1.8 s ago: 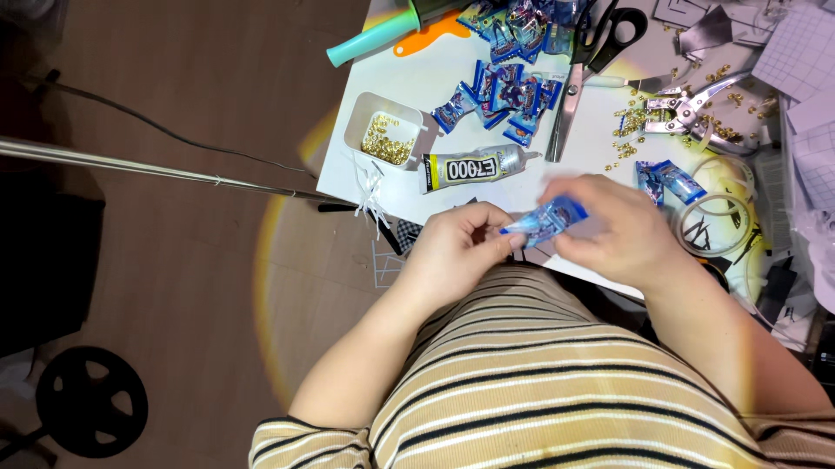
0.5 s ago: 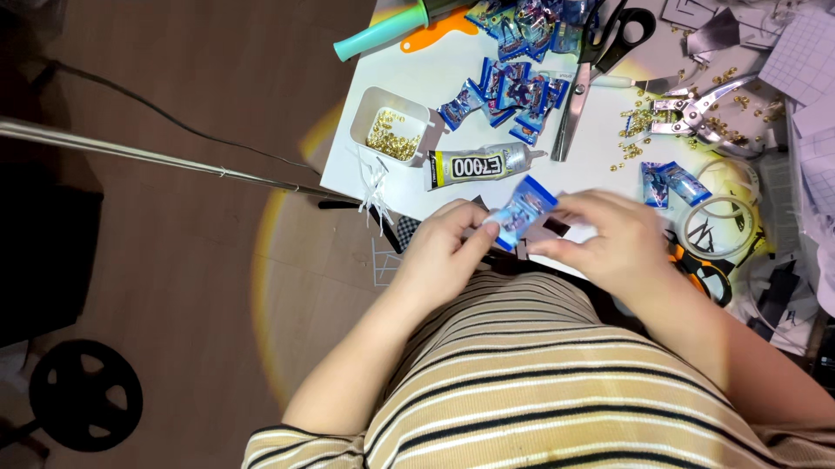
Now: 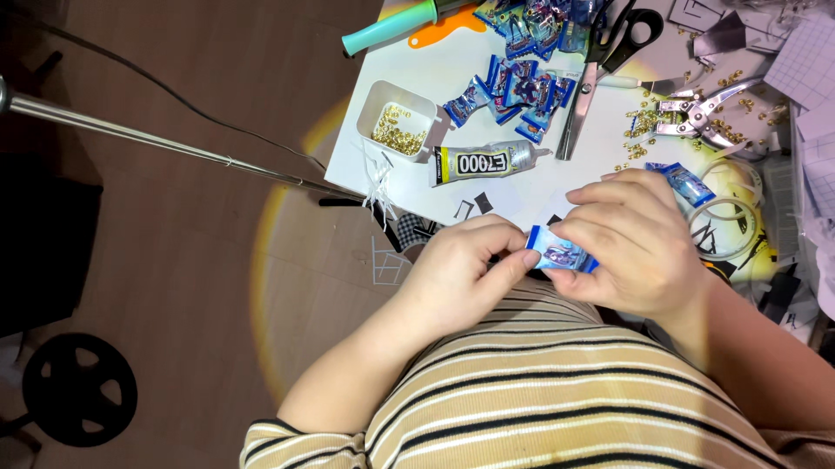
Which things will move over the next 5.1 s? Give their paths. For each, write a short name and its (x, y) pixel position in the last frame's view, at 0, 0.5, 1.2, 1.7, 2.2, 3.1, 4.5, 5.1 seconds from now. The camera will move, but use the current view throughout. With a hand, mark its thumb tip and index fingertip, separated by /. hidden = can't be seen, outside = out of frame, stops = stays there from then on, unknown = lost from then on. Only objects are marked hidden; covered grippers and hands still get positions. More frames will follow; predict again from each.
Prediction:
small blue printed packet: (561, 251) (556, 269) (580, 271) (581, 253) (570, 251) (530, 92) (513, 106) (513, 106)
small blue printed packet: (656, 172) (656, 172) (656, 172) (656, 172) (656, 172) (658, 178) (659, 424) (627, 303)
left hand: (533, 254)/(525, 258) (538, 253)/(530, 264) (548, 269)/(544, 261) (550, 269)/(544, 240) (533, 252)/(533, 243) (506, 117)/(493, 79) (614, 447)/(667, 424) (596, 327)/(613, 244)
right hand: (544, 269)/(558, 230) (538, 287)/(552, 244) (577, 304)/(575, 217) (561, 260)/(569, 240) (548, 266)/(555, 241) (658, 202)/(683, 184) outside/(691, 462) (625, 313)/(620, 291)

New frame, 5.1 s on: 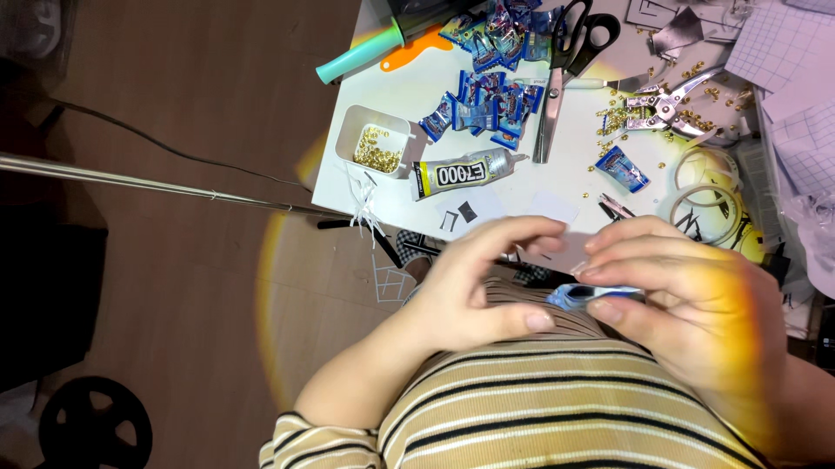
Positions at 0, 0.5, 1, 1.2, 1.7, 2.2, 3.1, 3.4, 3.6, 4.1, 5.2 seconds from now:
small blue printed packet: (590, 294) (579, 308) (579, 315) (570, 272) (564, 263) (551, 276) (556, 263) (546, 268) (551, 278) (550, 232) (549, 251)
left hand: (557, 320)/(570, 239) (555, 311)/(549, 310) (546, 304)/(561, 295) (532, 268)/(544, 221) (537, 267)/(537, 260) (532, 271)/(527, 270) (528, 271)/(521, 269) (519, 272)/(519, 268) (522, 279)/(520, 279) (519, 249)/(521, 246) (526, 258)/(516, 268)
right hand: (591, 304)/(584, 284) (574, 318)/(568, 297) (596, 336)/(565, 253) (561, 298)/(563, 237) (550, 278)/(563, 243) (546, 281)/(549, 252) (537, 272)/(542, 262) (533, 276)/(533, 259) (535, 286)/(539, 281) (538, 266)/(537, 255) (530, 265)/(542, 229)

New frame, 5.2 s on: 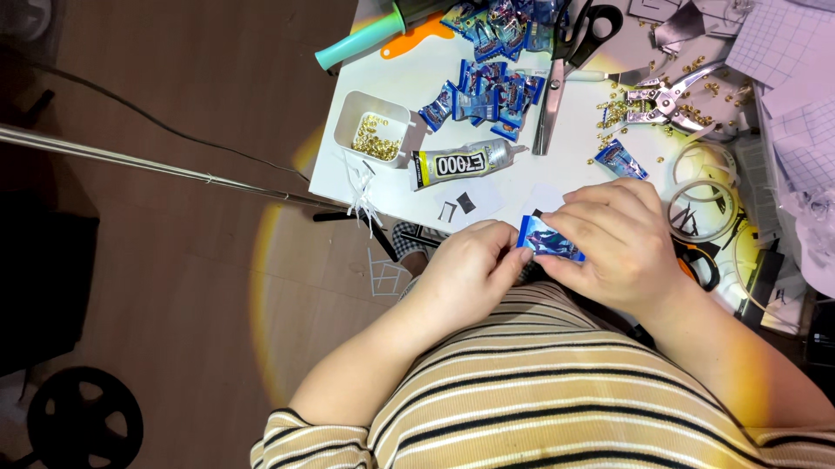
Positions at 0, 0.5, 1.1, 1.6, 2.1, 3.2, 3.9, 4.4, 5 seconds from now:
small blue printed packet: (551, 240) (553, 244) (552, 253) (568, 228) (563, 230) (561, 99) (552, 104) stops
small blue printed packet: (621, 160) (621, 160) (621, 160) (621, 160) (621, 160) (620, 164) (586, 254) (600, 358) (594, 287)
left hand: (526, 249)/(515, 258) (530, 253)/(514, 263) (528, 231)/(520, 243) (537, 250)/(524, 252) (532, 239)/(521, 249) (541, 133)/(535, 111) (561, 269)/(593, 240) (562, 355)/(610, 329) (553, 302)/(584, 235)
right hand: (531, 255)/(543, 219) (531, 259)/(549, 229) (529, 260)/(538, 235) (546, 240)/(560, 210) (545, 244)/(567, 211) (624, 187)/(643, 150) (594, 275)/(591, 236) (619, 400)/(616, 359) (592, 311)/(593, 277)

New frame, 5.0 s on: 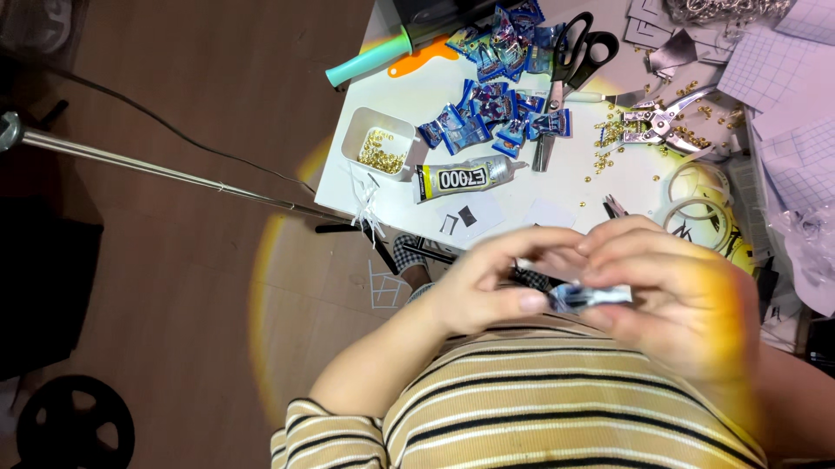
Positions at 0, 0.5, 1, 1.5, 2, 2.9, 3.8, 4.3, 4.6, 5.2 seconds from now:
small blue printed packet: (587, 296) (583, 294) (579, 303) (566, 257) (555, 275) (563, 249) (566, 261) (564, 265) (560, 261) (542, 190)
left hand: (548, 310)/(579, 247) (558, 300)/(556, 287) (553, 298)/(554, 291) (540, 272)/(534, 226) (545, 274)/(545, 265) (530, 252)/(522, 257) (538, 245)/(536, 247) (535, 252)/(538, 252) (534, 244)/(536, 245) (522, 222)/(513, 214)
right hand: (586, 320)/(586, 287) (573, 306)/(577, 285) (572, 319)/(576, 296) (552, 280)/(565, 235) (555, 269)/(556, 265) (539, 270)/(566, 221) (538, 262)/(555, 243) (549, 268)/(554, 252) (552, 275)/(550, 243) (571, 230)/(601, 192)

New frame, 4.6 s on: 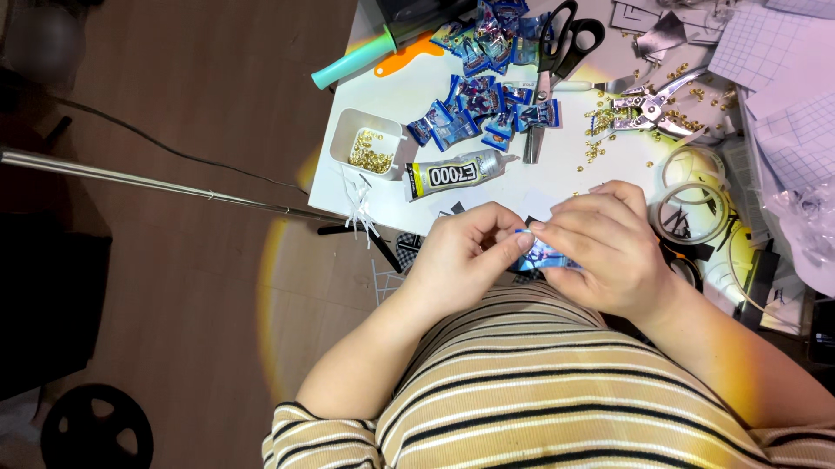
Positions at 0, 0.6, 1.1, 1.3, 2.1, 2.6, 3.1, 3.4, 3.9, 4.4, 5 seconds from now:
small blue printed packet: (544, 251) (527, 180) (557, 236) (566, 249) (541, 249) (554, 236) (556, 246) (561, 249) (548, 241) (545, 230) (551, 265)
left hand: (522, 236)/(524, 237) (512, 214)/(503, 207) (529, 244)/(531, 241) (533, 251)/(533, 251) (515, 247)/(508, 247) (526, 243)/(520, 245) (527, 245)/(526, 245) (526, 248)/(533, 239) (521, 249)/(519, 239) (520, 251)/(516, 230) (542, 265)/(529, 285)
right hand: (540, 266)/(537, 234) (560, 219)/(588, 179) (538, 251)/(547, 250) (536, 267)/(553, 264) (532, 261)/(534, 218) (537, 251)/(548, 217) (532, 265)/(550, 222) (568, 267)/(560, 221) (542, 260)/(560, 215) (577, 234)/(579, 218) (560, 274)/(555, 265)

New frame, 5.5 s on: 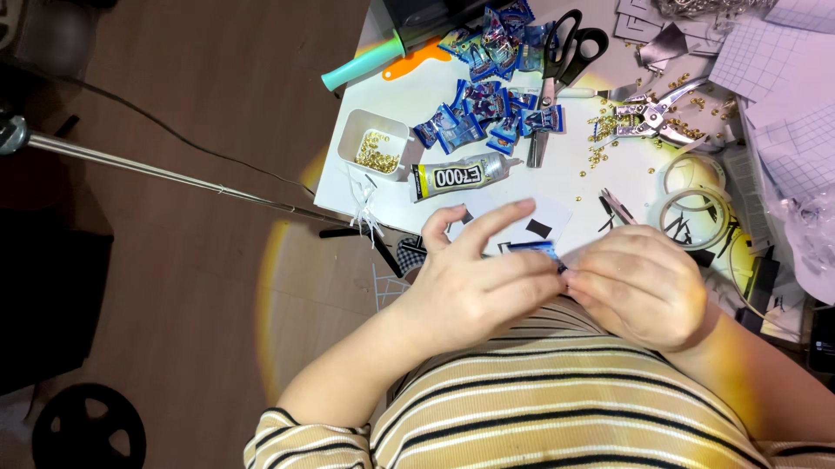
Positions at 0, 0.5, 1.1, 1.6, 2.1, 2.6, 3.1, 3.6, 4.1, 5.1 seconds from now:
small blue printed packet: (538, 253) (557, 229) (556, 219) (553, 226) (535, 238) (556, 254) (566, 272) (570, 266) (581, 241) (589, 155)
left hand: (551, 280)/(555, 280) (555, 279)/(572, 276) (542, 244)/(536, 240) (538, 251)/(530, 252) (529, 241)/(522, 224) (525, 239)/(522, 237) (535, 251)/(537, 253) (542, 255)/(538, 254) (551, 246)/(552, 247) (465, 212)/(457, 197)
right hand: (571, 292)/(571, 280) (609, 274)/(560, 252) (555, 239)/(561, 251) (552, 254)/(557, 263) (555, 257)/(561, 236) (539, 280)/(562, 234) (545, 281)/(565, 255) (557, 269)/(562, 246) (563, 251)/(575, 226) (584, 172)/(593, 145)

